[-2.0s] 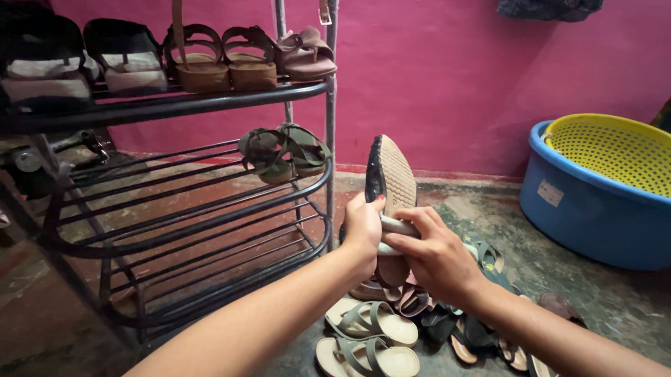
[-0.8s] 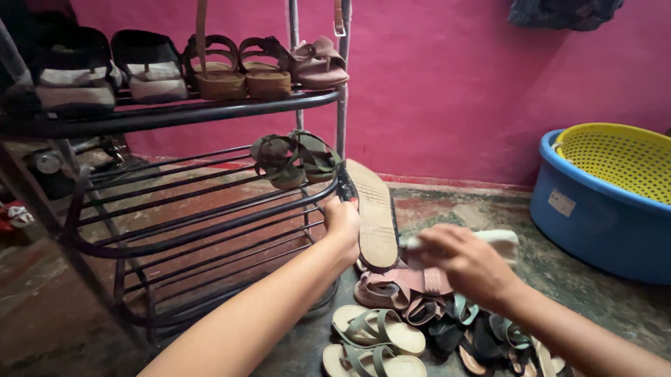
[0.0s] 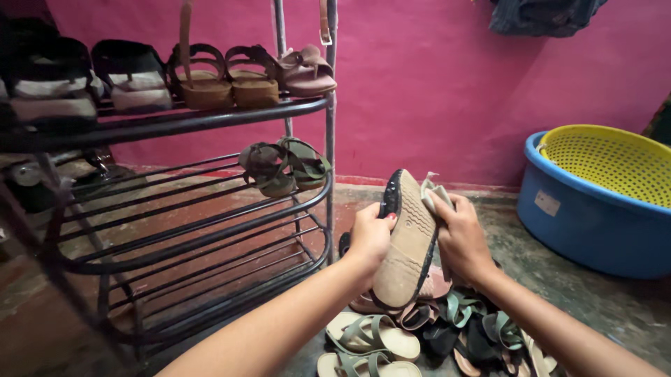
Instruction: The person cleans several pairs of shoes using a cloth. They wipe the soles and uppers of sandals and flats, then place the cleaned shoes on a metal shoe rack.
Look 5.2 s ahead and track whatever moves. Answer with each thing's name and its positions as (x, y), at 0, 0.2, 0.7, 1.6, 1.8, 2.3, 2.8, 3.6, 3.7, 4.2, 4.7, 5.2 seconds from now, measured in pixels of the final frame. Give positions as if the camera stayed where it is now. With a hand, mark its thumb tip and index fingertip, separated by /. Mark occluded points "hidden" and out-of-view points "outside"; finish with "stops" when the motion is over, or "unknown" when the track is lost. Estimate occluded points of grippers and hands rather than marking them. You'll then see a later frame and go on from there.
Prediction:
black studded flat shoe: (405, 241) (401, 240) (373, 195) (400, 209) (408, 171) (348, 159) (240, 38) outside outside outside (328, 165) (236, 182)
pale green cloth: (436, 199) (428, 216) (448, 267) (478, 322) stops
left hand: (395, 213)/(404, 214) (389, 215)/(398, 217) (366, 189)/(367, 191) (404, 215)/(405, 203) (407, 191)/(410, 172) (348, 107)/(335, 117) (131, 32)/(108, 31) outside outside outside (303, 124)/(281, 147) (209, 182)/(205, 165)
right hand: (438, 216)/(427, 192) (433, 238)/(417, 208) (454, 278)/(425, 268) (440, 262)/(445, 237) (404, 232)/(407, 188) (360, 138)/(349, 135) outside/(229, 5) outside outside outside (332, 132)/(330, 136) (231, 169)/(237, 174)

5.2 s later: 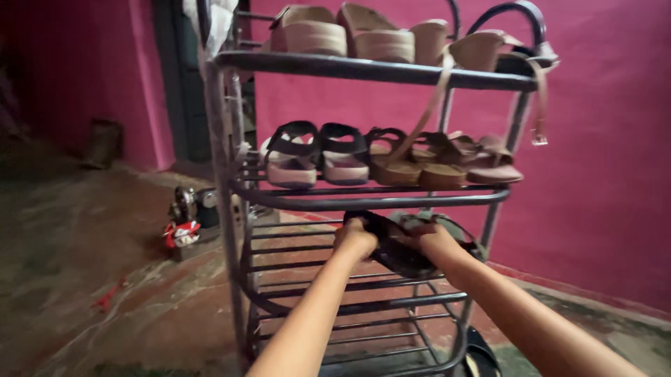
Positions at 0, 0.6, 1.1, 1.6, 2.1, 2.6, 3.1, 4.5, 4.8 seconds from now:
black studded flat shoe: (390, 246) (360, 245) (349, 239) stops
black studded flat shoe: (479, 357) (479, 357) (479, 357) (479, 357) (518, 353) (518, 355) outside outside outside
left hand: (370, 243)/(367, 224) (358, 255)/(346, 235) (516, 310)/(506, 280) (559, 344)/(567, 342) (560, 364)/(538, 349) (528, 363)/(523, 368) outside outside outside
right hand: (398, 237)/(399, 241) (452, 261)/(446, 252) (577, 319)/(567, 300) outside outside outside outside outside outside

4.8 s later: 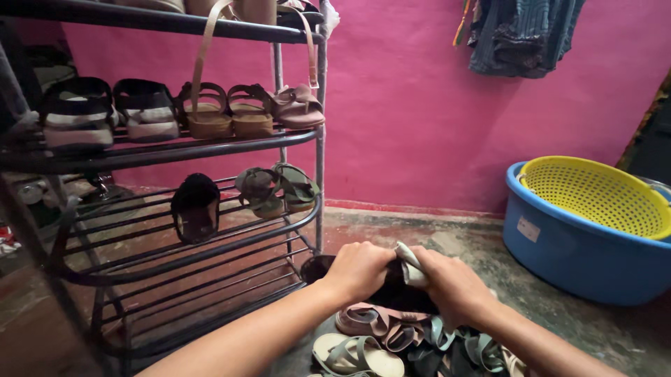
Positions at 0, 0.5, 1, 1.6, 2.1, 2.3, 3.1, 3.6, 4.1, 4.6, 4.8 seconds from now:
black studded flat shoe: (384, 285) (380, 270) (381, 303) (413, 278) (378, 266) (394, 269) (382, 276) (389, 282) (386, 283) (374, 303) (372, 299)
pale green cloth: (412, 266) (424, 249) (433, 265) (418, 285) (423, 269) (404, 279) (416, 268) (416, 268) (437, 252) (410, 270) (426, 253)
left hand: (384, 267)/(387, 265) (371, 288)/(368, 282) (387, 300)/(388, 298) (366, 275)/(373, 251) (343, 267)/(351, 212) (350, 268)/(358, 214) (358, 270)/(370, 256) (372, 273)/(377, 262) (381, 279)/(379, 271) (371, 267)/(379, 249) (370, 268)/(377, 254)
right hand: (416, 283)/(403, 251) (435, 257)/(412, 232) (430, 270)/(405, 249) (404, 288)/(385, 264) (432, 277)/(412, 246) (400, 288)/(377, 257) (408, 274)/(381, 249) (404, 274)/(383, 248) (451, 265)/(433, 227) (405, 275)/(382, 246) (440, 266)/(422, 231)

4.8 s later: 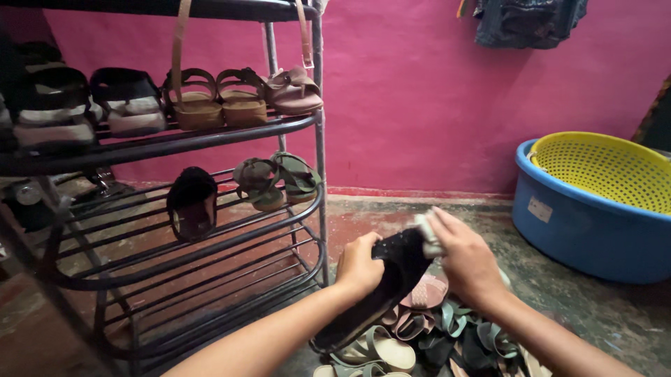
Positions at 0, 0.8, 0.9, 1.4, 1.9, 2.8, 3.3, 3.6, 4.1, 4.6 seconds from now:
black studded flat shoe: (377, 288) (364, 236) (369, 228) (368, 247) (369, 252) (373, 248) (361, 219) (383, 237) (380, 240) (369, 223)
pale green cloth: (433, 238) (463, 199) (455, 179) (409, 212) (425, 211) (428, 185) (374, 232) (403, 189) (407, 193) (364, 213)
left hand: (374, 256)/(380, 240) (370, 214)/(377, 205) (375, 209)/(380, 200) (376, 218)/(386, 207) (373, 224)/(380, 210) (374, 217)/(380, 208) (343, 194)/(356, 182) (382, 202)/(394, 198) (400, 202)/(410, 226) (370, 183)/(387, 192)
right hand: (448, 251)/(428, 215) (470, 191)/(447, 180) (462, 185)/(433, 172) (433, 223)/(401, 202) (447, 230)/(409, 204) (448, 196)/(419, 164) (395, 250)/(369, 228) (420, 204)/(395, 176) (426, 204)/(399, 174) (387, 240)/(363, 206)

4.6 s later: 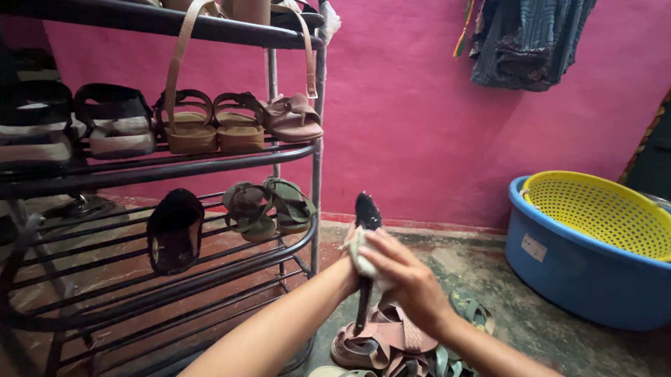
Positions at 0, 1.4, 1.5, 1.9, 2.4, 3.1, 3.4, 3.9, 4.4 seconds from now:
black studded flat shoe: (366, 262) (372, 263) (366, 260) (357, 255) (375, 252) (388, 230) (391, 226) (396, 245) (425, 250)
pale green cloth: (365, 256) (387, 242) (387, 246) (409, 260) (455, 214) (444, 210) (404, 224) (406, 276) (436, 244)
left hand: (369, 219)/(386, 230) (385, 230)/(392, 247) (374, 228)/(379, 243) (362, 230)/(341, 239) (366, 226)/(355, 231) (376, 197)/(372, 201) (386, 201)/(401, 206) (363, 204)/(408, 220) (404, 188)/(426, 200)
right hand: (387, 286)/(364, 249) (410, 257)/(381, 217) (406, 262)/(377, 223) (412, 254)/(389, 236) (459, 203)/(449, 196) (452, 200)/(437, 177) (418, 244)/(400, 212) (422, 297)/(403, 256) (434, 253)/(429, 218)

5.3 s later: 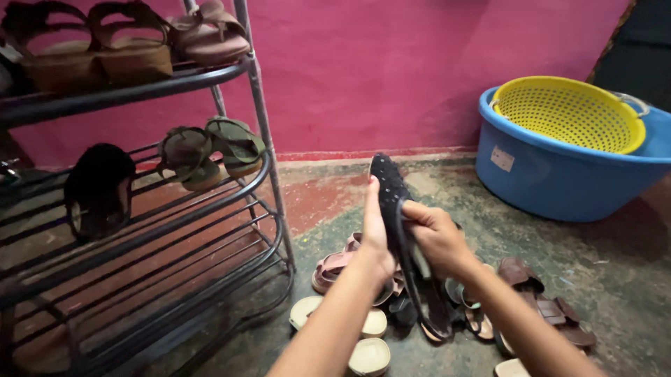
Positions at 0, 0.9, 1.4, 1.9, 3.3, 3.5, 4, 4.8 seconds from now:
black studded flat shoe: (405, 245) (372, 239) (379, 240) (387, 219) (352, 204) (364, 211) (393, 239) (363, 223)
pale green cloth: (421, 260) (385, 247) (382, 240) (391, 213) (394, 265) (400, 267) (395, 228) (420, 261)
left hand: (368, 179)/(403, 195) (321, 187)/(373, 197) (335, 185)/(381, 199) (361, 195)/(406, 204) (322, 191)/(368, 195) (333, 196)/(383, 204) (371, 214)/(416, 219) (362, 209)/(379, 223)
right hand: (404, 226)/(387, 209) (423, 260)/(374, 245) (392, 241)/(370, 223) (403, 233)/(381, 205) (399, 269)/(369, 257) (424, 275)/(391, 270) (406, 237)/(388, 218) (424, 267)/(409, 253)

